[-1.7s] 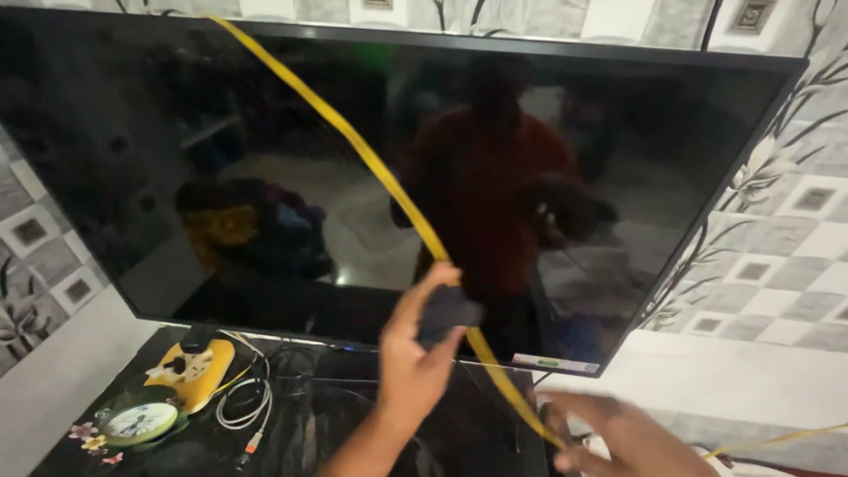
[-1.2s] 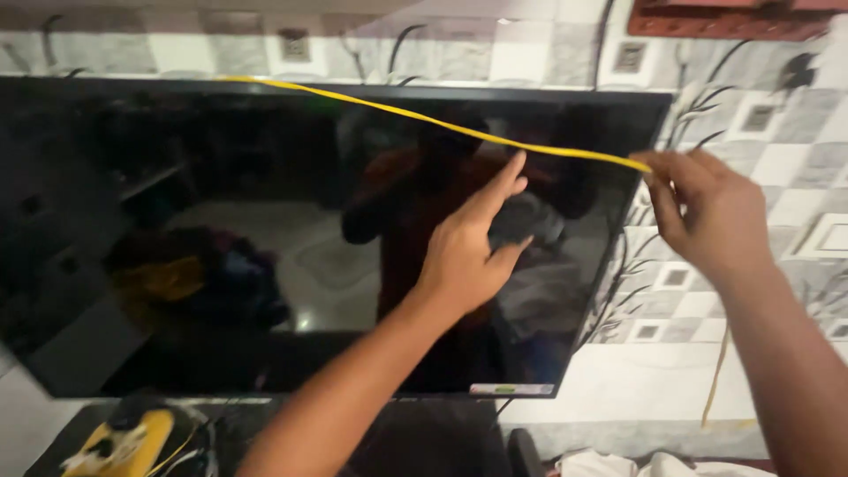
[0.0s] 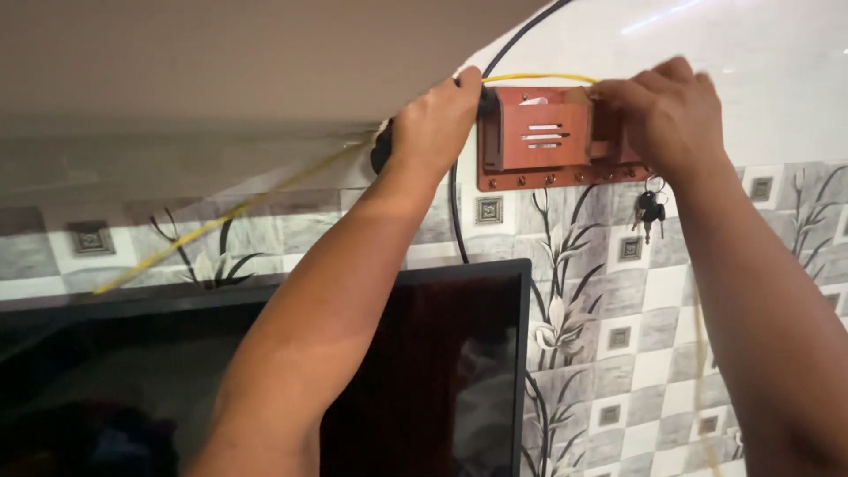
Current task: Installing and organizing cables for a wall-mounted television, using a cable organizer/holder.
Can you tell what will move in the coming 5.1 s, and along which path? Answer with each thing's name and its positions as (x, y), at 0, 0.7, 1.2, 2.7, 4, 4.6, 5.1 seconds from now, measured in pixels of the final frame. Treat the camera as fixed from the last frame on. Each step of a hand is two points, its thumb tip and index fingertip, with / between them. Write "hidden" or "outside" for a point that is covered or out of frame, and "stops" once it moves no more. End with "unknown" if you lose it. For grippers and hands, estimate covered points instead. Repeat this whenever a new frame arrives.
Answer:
yellow cable: (541, 76) (520, 84) (505, 73) (493, 74) (551, 75) (625, 124) (653, 104)
black cloth: (387, 146) (470, 130) (470, 138) (481, 125) (475, 138) (550, 154) (599, 178)
left hand: (453, 87)/(456, 85) (449, 110)/(453, 107) (445, 125)/(457, 113) (459, 105)/(469, 86) (454, 118)/(465, 108) (527, 110)/(526, 93) (574, 135)/(590, 90)
right hand: (622, 102)/(607, 94) (563, 83)/(559, 79) (535, 67)/(534, 67) (509, 62)/(506, 58) (581, 90)/(590, 72) (635, 186)/(651, 148) (664, 163)/(671, 123)

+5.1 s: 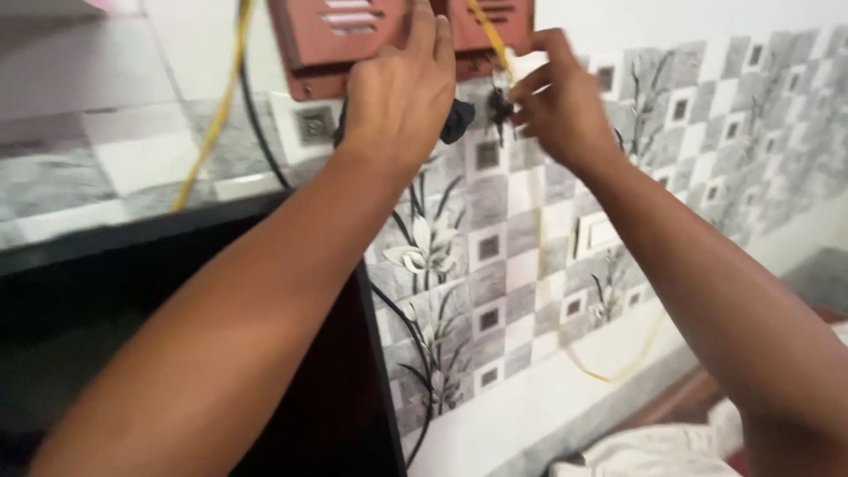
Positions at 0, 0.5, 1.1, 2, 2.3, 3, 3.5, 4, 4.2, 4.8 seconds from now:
yellow cable: (490, 32) outside outside outside outside (527, 74) (554, 189) stops
black cloth: (454, 119) (439, 102) (475, 97) (414, 14) (413, 35) (423, 53) (586, 431) outside outside outside
left hand: (422, 75)/(428, 21) (404, 78)/outside (434, 79)/(445, 10) (373, 19)/outside (391, 40)/outside (412, 64)/outside (569, 436)/(571, 347) outside outside (291, 473)/(282, 426)
right hand: (515, 97)/(515, 54) outside (532, 62)/(538, 45) (523, 45)/(526, 21) (516, 42)/(524, 1) (534, 132)/(534, 104) (550, 315)/(581, 283) (656, 348)/(656, 337) (592, 360)/(588, 348) (314, 196)/(299, 182)

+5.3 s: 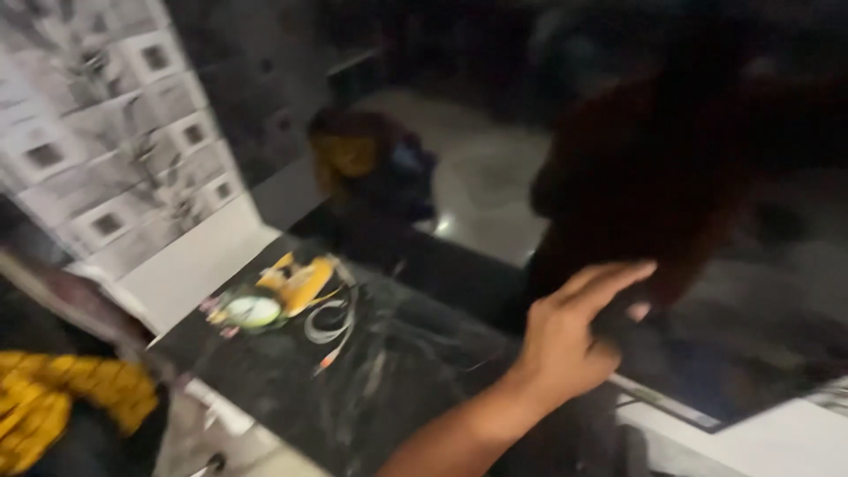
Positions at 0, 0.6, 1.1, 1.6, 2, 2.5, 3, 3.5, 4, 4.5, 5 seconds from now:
black cloth: (623, 331) (696, 203) outside (816, 28) outside outside outside outside outside outside outside
left hand: (602, 332)/(645, 267) (662, 203)/(727, 96) outside outside outside outside outside outside outside outside outside
right hand: (687, 38)/(677, 28) outside outside outside outside outside outside outside outside outside outside

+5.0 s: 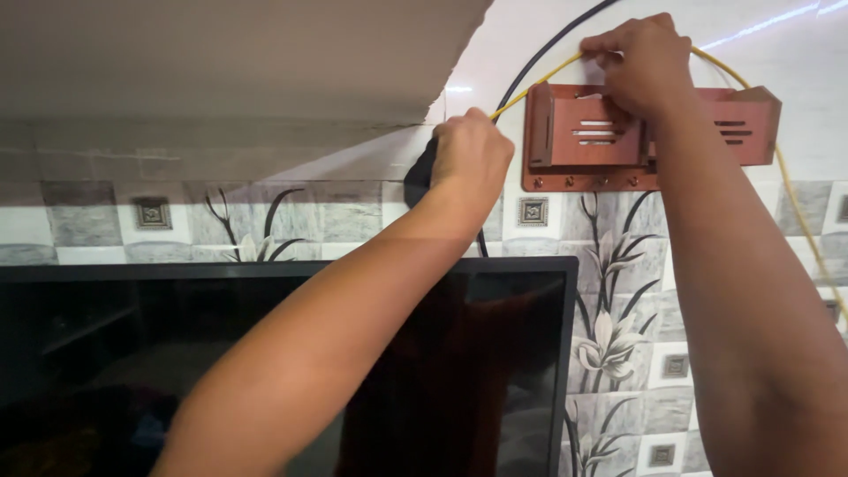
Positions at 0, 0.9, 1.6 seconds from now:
yellow cable: (579, 57) (624, 48) (641, 40)
black cloth: (420, 175) (441, 153) (436, 142)
left hand: (479, 154)/(478, 144) (509, 111)/(508, 105) (503, 110)/(499, 101)
right hand: (604, 56)/(587, 46) (659, 48)/(647, 23) (757, 121)/(755, 102)

